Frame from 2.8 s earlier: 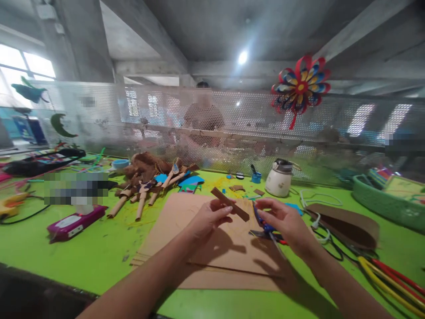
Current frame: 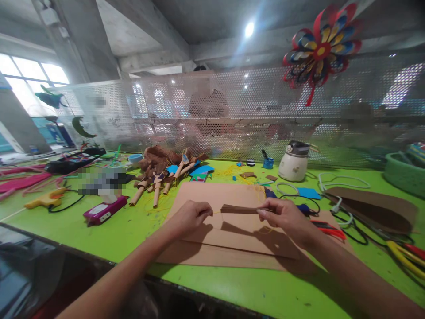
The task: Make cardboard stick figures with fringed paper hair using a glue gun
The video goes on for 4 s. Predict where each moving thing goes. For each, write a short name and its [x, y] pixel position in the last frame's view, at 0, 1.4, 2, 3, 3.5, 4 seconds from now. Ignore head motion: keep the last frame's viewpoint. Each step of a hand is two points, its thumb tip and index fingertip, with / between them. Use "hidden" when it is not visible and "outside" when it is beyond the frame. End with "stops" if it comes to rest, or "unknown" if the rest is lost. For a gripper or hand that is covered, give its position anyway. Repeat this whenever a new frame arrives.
folded brown paper strip: [242, 210] [248, 201] [248, 206] [197, 206] [211, 200] [209, 199]
thin yellow string: [216, 214] [190, 216] [221, 211] [181, 228] [186, 222] [189, 222]
left hand: [210, 213]/[213, 218] [130, 214]/[138, 209] [225, 189]/[226, 185] [193, 210]/[192, 214] [206, 203]/[202, 209] [206, 203]/[206, 207]
right hand: [259, 213]/[260, 216] [266, 204]/[265, 205] [268, 209]/[264, 205] [264, 223]/[256, 226] [266, 207]/[259, 199] [237, 213]/[232, 221]

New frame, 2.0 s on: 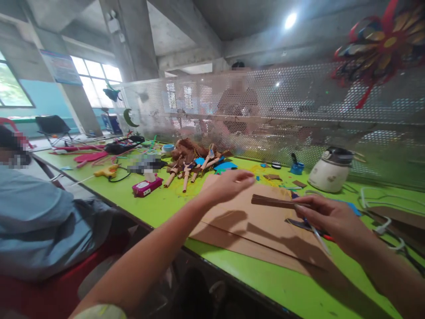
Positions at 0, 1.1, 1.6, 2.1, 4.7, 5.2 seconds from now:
folded brown paper strip: [274, 202] [223, 194] [236, 191] [234, 190] [247, 205] [246, 206]
thin yellow string: [246, 202] [208, 209] [213, 206] [216, 206] [266, 217] [264, 216]
left hand: [253, 182]/[253, 178] [220, 196]/[217, 200] [232, 192]/[226, 197] [231, 193]/[230, 197] [244, 205]/[245, 205] [243, 206]/[244, 207]
right hand: [297, 207]/[291, 205] [290, 222]/[280, 223] [294, 207]/[285, 198] [262, 206]/[255, 213] unknown

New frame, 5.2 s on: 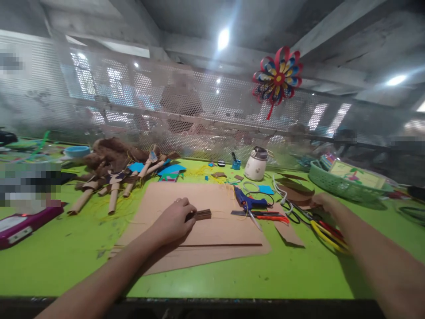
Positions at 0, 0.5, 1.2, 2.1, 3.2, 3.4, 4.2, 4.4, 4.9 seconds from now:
folded brown paper strip: [197, 215] [197, 215] [201, 198] [206, 217] [202, 229] [201, 228] [195, 229] [196, 229] [181, 221]
thin yellow string: [216, 221] [216, 218] [162, 234] [226, 226] [221, 235] [221, 232] [220, 229] [220, 229] [229, 190]
small tan cardboard sheet: hidden [336, 171] [217, 236] [222, 231] stops
left hand: [194, 217]/[196, 216] [194, 215]/[196, 217] [196, 202]/[199, 202] [200, 221]/[205, 224] [195, 228]/[200, 232] [193, 229]/[199, 232] [189, 233]/[192, 233] [193, 237]/[196, 229] [222, 193]/[218, 200]

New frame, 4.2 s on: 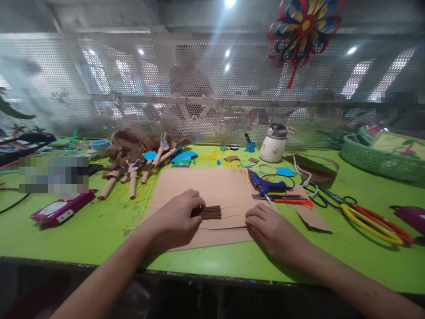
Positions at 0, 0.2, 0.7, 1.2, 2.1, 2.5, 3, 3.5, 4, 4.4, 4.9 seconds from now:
folded brown paper strip: [206, 213] [206, 212] [189, 206] stops
thin yellow string: [232, 213] [232, 212] [240, 174] [169, 207] [175, 203] [174, 203] [173, 202] [175, 202] stops
left hand: [200, 216]/[204, 215] [205, 220]/[208, 212] [231, 177]/[228, 184] [246, 198]/[248, 200] [249, 200]/[254, 206] [248, 204]/[244, 212] [245, 201]/[241, 209] [245, 200]/[253, 204] [247, 211]/[247, 211] [251, 224]/[250, 222] [250, 212]/[247, 214]
right hand: [251, 227]/[249, 234] [249, 224]/[245, 224] [247, 176]/[251, 184] [241, 194]/[255, 201] [245, 205]/[256, 205] [244, 211]/[250, 205] [243, 207]/[245, 200] [244, 206]/[246, 192] [246, 217]/[248, 196] [250, 235]/[250, 206] [249, 224]/[254, 202]

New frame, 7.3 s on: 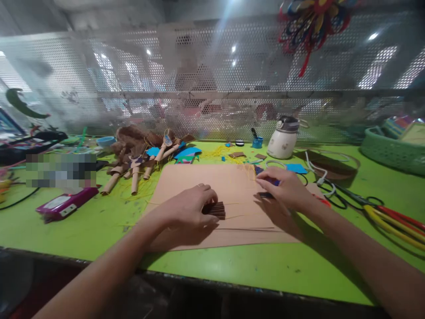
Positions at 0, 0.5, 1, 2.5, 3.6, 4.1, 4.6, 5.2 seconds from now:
folded brown paper strip: [211, 211] [214, 210] [210, 211] [222, 215] [222, 214] [219, 207] [212, 212] [211, 218]
thin yellow string: [238, 213] [156, 208] [156, 208] [156, 208] [156, 208] [246, 209] [237, 211] [233, 218]
blue glue gun: [267, 178] [267, 178] [267, 178] [269, 182] [274, 185] [283, 180] [268, 191] [258, 199]
left hand: [215, 221]/[214, 210] [217, 212]/[213, 215] [212, 212]/[215, 211] [219, 211]/[222, 211] [227, 210]/[226, 209] [222, 205]/[221, 203] [212, 212]/[214, 208] [213, 216]/[216, 213]
right hand: [259, 181]/[258, 184] [228, 219]/[218, 200] [226, 211]/[216, 198] [280, 187]/[266, 179] [279, 184]/[270, 191] [287, 182]/[278, 194] [276, 194]/[270, 207] [261, 204]/[262, 217]

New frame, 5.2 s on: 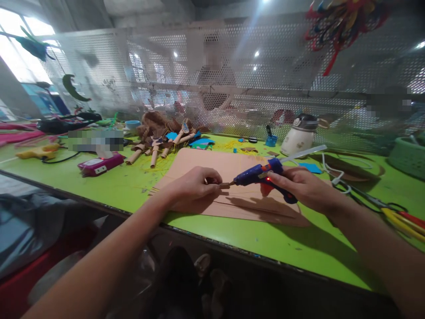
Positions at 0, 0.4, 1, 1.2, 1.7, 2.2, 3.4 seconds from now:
folded brown paper strip: [218, 186] [215, 185] [209, 182] stops
thin yellow string: [238, 195] [215, 195] [179, 194] [178, 195] [176, 196] stops
right hand: [267, 176]/[265, 194] [270, 174]/[268, 192] [268, 178]/[266, 188] [268, 179]/[268, 188] [270, 175]/[273, 190] stops

